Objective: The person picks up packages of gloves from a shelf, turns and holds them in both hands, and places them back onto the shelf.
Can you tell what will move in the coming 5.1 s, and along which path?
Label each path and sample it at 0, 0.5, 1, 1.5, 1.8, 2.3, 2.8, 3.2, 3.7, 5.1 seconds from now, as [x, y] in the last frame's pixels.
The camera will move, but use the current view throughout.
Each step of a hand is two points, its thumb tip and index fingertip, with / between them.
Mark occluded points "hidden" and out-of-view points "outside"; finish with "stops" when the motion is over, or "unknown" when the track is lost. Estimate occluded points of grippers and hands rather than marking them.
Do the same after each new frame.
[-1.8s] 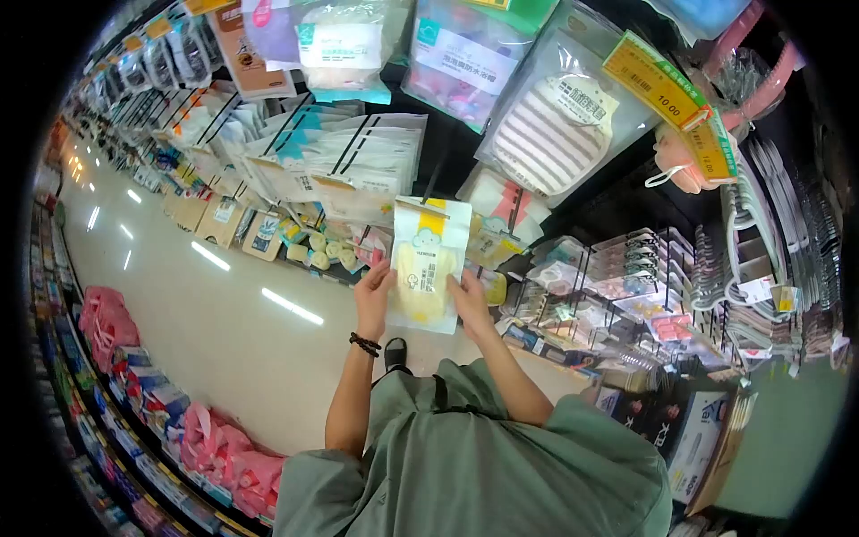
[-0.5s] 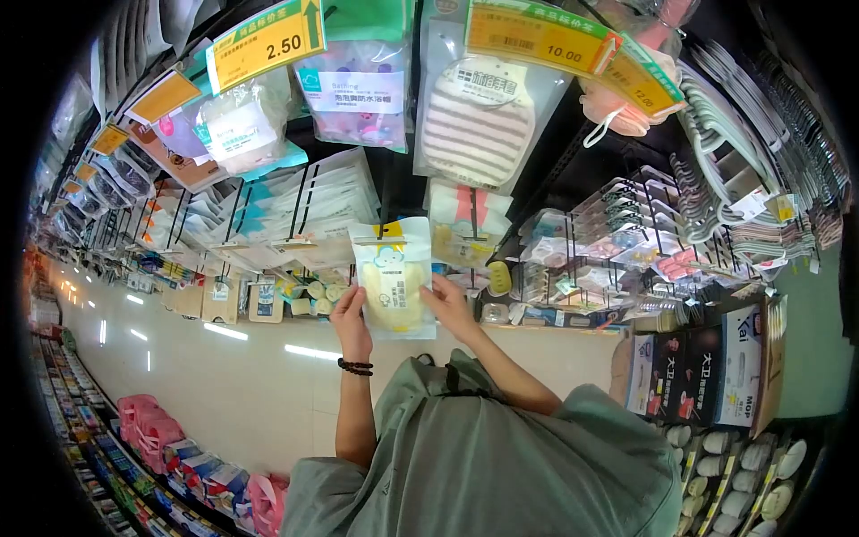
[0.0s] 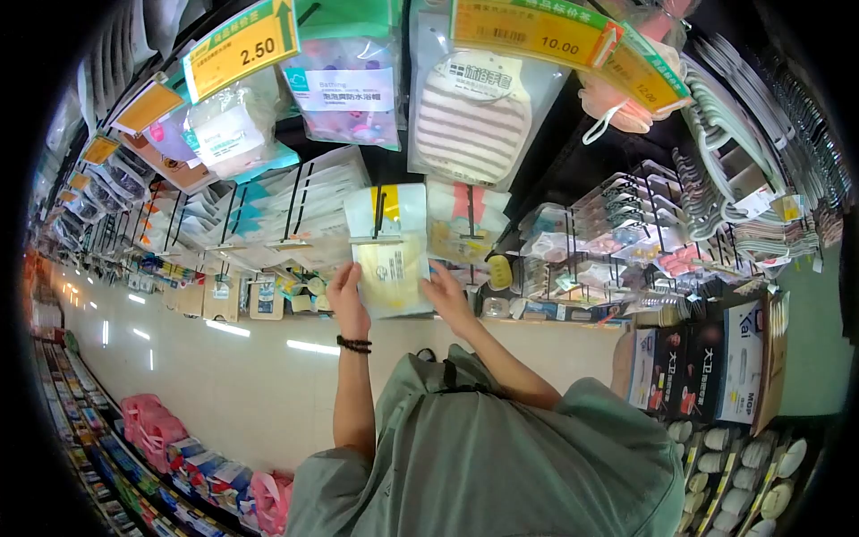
white and yellow glove package: [391, 252] [392, 192] [391, 180] stops
white and yellow glove package: hidden hidden hidden [781, 314] [781, 314] [781, 314] [781, 314] [781, 314] [788, 319] [665, 425]
left hand: [355, 267]/[354, 260] [360, 207]/[356, 199] [403, 271]/[399, 262] [519, 358]/[521, 353] [615, 392]/[617, 389] [687, 402]/[687, 404] [762, 352]/[762, 354] [787, 317]/[787, 313] [793, 314]/[796, 311] [680, 457]/[674, 468]
right hand: [422, 283]/[423, 263] [442, 302]/[442, 292] [508, 320]/[501, 316] [620, 363]/[610, 358] [655, 413]/[651, 406] [697, 418]/[694, 412] [753, 371]/[752, 366] [782, 349]/[781, 346] [787, 342]/[785, 337] [686, 442]/[677, 436]

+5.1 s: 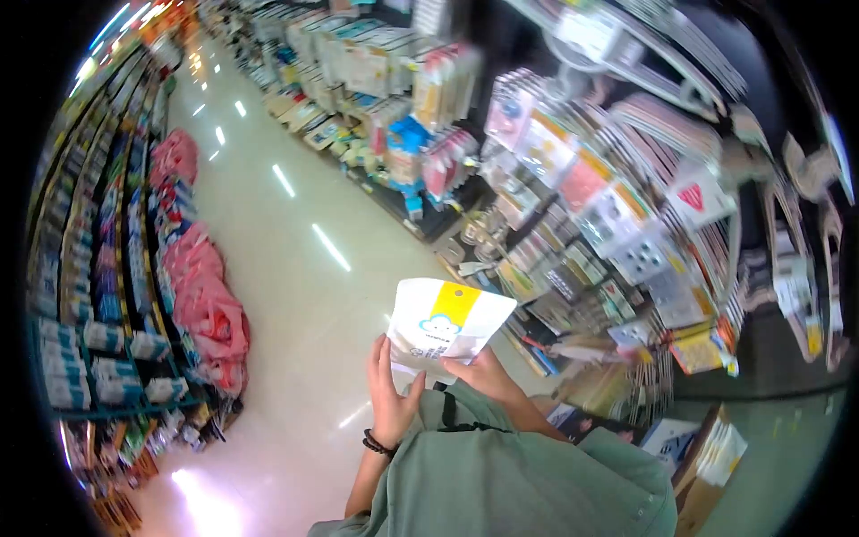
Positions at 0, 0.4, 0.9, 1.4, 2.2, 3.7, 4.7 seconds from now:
white and yellow glove package: [444, 324] [354, 253] [346, 169] [374, 123] [384, 94] hidden hidden
left hand: [419, 375]/[386, 338] [329, 289]/[312, 273] [324, 192]/[316, 178] [346, 128]/[351, 124] [357, 95]/[363, 92] [377, 179]/[383, 181] [530, 373]/[531, 379]
right hand: [443, 359]/[440, 340] [358, 256]/[356, 254] [353, 168]/[352, 165] [371, 125]/[374, 123] [374, 96]/[379, 94] [416, 191]/[416, 189] [514, 378]/[516, 371]

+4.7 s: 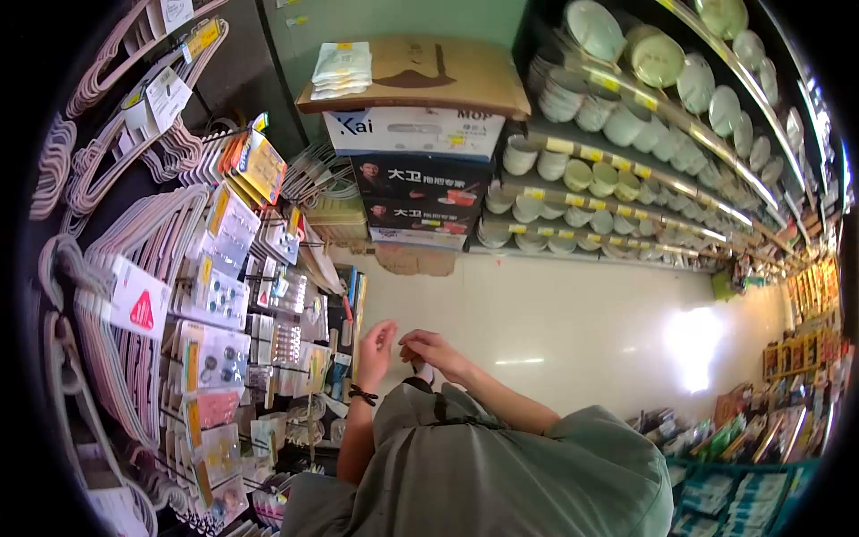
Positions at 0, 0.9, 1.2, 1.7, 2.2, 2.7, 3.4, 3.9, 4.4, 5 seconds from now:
white and yellow glove package: [342, 66] [342, 66] [342, 66] [346, 54] [375, 31] [348, 220] [407, 478] outside outside outside
left hand: [391, 331]/[394, 324] [327, 128]/[329, 123] [318, 79]/[317, 83] [331, 58]/[326, 58] [360, 50]/[357, 46] [382, 302]/[375, 305] [459, 474]/[455, 472] outside outside outside
right hand: [409, 343]/[401, 344] [382, 114]/[372, 111] [385, 66]/[378, 70] [384, 60]/[374, 68] [375, 67]/[352, 80] [374, 229]/[353, 243] [409, 476]/[406, 489] outside outside outside

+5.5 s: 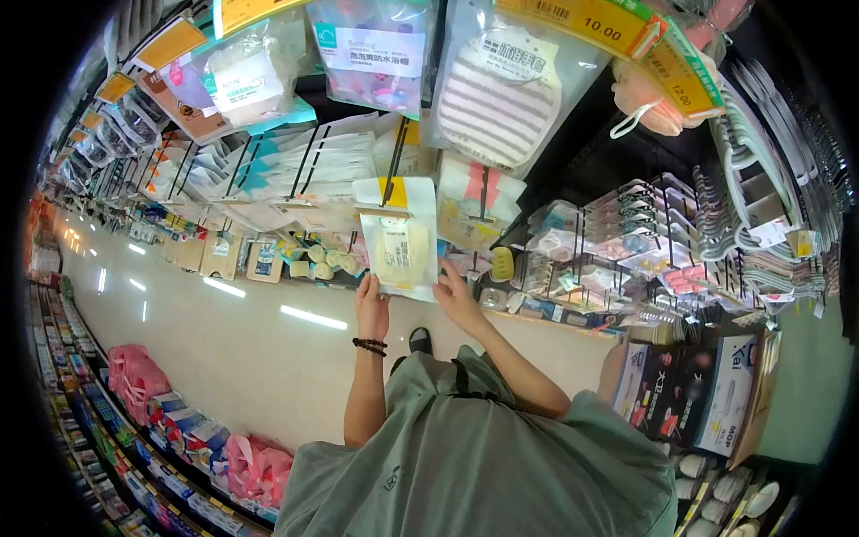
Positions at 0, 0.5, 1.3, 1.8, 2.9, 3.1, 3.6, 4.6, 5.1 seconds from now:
white and yellow glove package: [399, 239] [387, 194] [374, 183] hidden hidden hidden hidden hidden hidden
white and yellow glove package: [773, 353] [773, 353] [773, 353] [773, 353] [773, 353] [773, 353] [774, 354] [747, 377] [667, 443]
left hand: [375, 276]/[379, 268] [386, 235]/[384, 229] [412, 186]/[401, 166] [528, 352]/[527, 353] [761, 378]/[762, 377] [774, 363]/[775, 358] [776, 350]/[771, 353] [743, 397]/[744, 393] [674, 462]/[670, 449]
right hand: [434, 288]/[437, 258] [487, 312]/[494, 290] [604, 385]/[599, 378] [635, 420]/[632, 413] [757, 401]/[757, 394] [769, 394]/[767, 387] [772, 384]/[770, 376] [746, 401]/[746, 391] [688, 452]/[683, 443]

